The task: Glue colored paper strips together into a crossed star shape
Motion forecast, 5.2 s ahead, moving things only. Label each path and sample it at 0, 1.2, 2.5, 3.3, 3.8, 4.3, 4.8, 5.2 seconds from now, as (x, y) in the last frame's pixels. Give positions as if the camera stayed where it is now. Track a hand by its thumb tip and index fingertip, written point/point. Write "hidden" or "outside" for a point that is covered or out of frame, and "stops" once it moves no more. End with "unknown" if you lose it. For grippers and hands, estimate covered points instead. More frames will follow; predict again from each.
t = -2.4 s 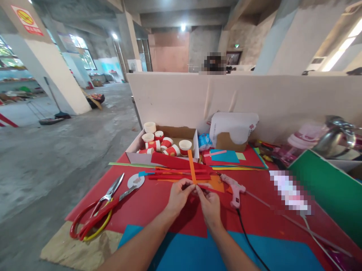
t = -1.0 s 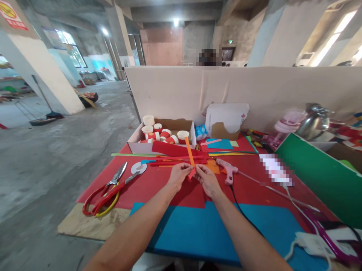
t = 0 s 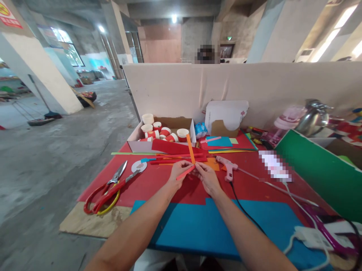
left hand: (196, 164)/(193, 166) (196, 164)/(193, 164) (190, 158)/(189, 163) (196, 165)/(195, 166) stops

